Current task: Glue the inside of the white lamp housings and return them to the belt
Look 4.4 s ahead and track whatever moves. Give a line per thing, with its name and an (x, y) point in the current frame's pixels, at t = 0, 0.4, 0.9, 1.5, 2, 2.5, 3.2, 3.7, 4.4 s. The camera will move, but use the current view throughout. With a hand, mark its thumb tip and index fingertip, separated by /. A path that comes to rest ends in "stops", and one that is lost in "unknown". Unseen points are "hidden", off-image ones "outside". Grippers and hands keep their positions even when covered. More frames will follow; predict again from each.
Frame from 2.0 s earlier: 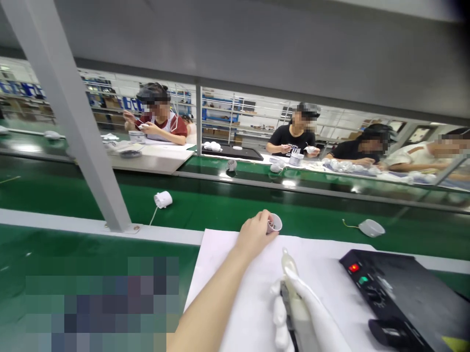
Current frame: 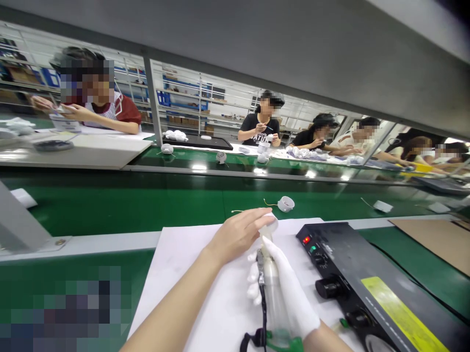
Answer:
white lamp housing: (269, 224) (252, 211) (214, 209) (161, 207) stops
white lamp housing: (286, 204) (286, 204) (286, 204) (286, 204) (286, 204) (225, 205) (259, 223) (262, 226) (263, 226)
left hand: (255, 228)/(272, 220) (250, 221)/(253, 202) (225, 213)/(224, 195) (232, 218)/(241, 208) (234, 217)/(240, 207) (228, 218)/(231, 213) (257, 229)/(262, 213) (259, 230)/(266, 217) (259, 230)/(266, 217)

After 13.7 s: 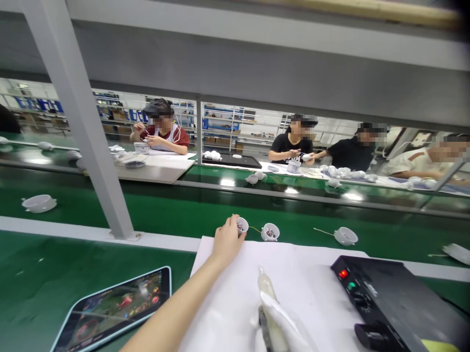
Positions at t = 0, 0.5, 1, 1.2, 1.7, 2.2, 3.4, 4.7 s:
white lamp housing: (241, 227) (86, 204) stops
white lamp housing: (270, 233) (257, 231) (258, 226) (269, 238) (282, 250) (282, 250) (282, 251) (277, 249)
left hand: (241, 233)/(239, 219) (260, 243)/(261, 227) (261, 234)/(259, 218) (271, 245)/(271, 228) (279, 256)/(284, 244) (279, 255)/(286, 245) (278, 255)/(286, 245) (277, 255)/(281, 240)

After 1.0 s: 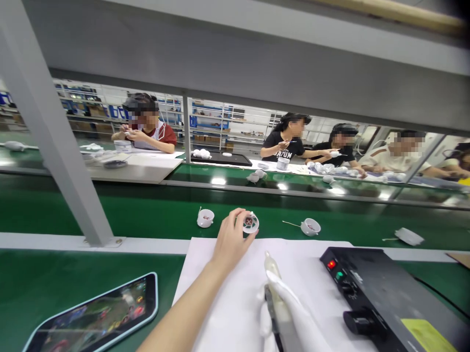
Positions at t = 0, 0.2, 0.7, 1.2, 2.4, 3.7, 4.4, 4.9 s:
white lamp housing: (250, 224) (261, 235) (274, 247) (274, 247) (274, 248) (269, 246) (268, 245) (250, 229)
left hand: (253, 232)/(250, 216) (263, 243)/(263, 225) (271, 253)/(276, 241) (271, 252)/(278, 242) (270, 252)/(278, 241) (269, 252)/(273, 237) (270, 253)/(272, 234) (255, 236)/(251, 222)

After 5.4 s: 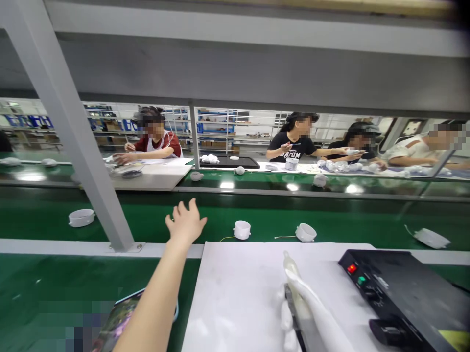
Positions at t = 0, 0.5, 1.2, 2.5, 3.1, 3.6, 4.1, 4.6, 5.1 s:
glue dispenser syringe: (298, 303) (301, 304) (306, 309) (307, 310) (306, 302) (306, 304) (304, 305) (306, 310) (306, 311)
white lamp housing: (229, 220) (193, 216) (286, 237) (294, 245) (266, 233) (238, 225) stops
white lamp housing: (306, 233) (306, 233) (306, 233) (306, 233) (306, 233) (216, 227) (288, 245) (296, 253) (295, 253)
left hand: (203, 217)/(192, 201) (195, 217)/(190, 209) (284, 248)/(291, 237) (281, 251)/(295, 242) (262, 241)/(265, 223) (217, 233)/(215, 220) (279, 249)/(289, 232) (279, 253)/(295, 244) (278, 253)/(295, 244)

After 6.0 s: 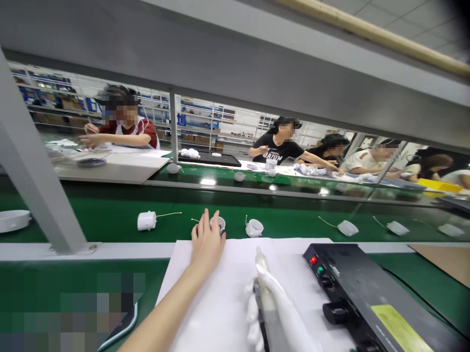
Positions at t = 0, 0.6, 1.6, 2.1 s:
white lamp housing: (218, 225) (200, 227) stops
white lamp housing: (254, 228) (240, 228) (260, 245) (261, 244)
left hand: (220, 232)/(219, 215) (235, 244)/(243, 231) (254, 252)/(256, 253) (254, 250)/(253, 255)

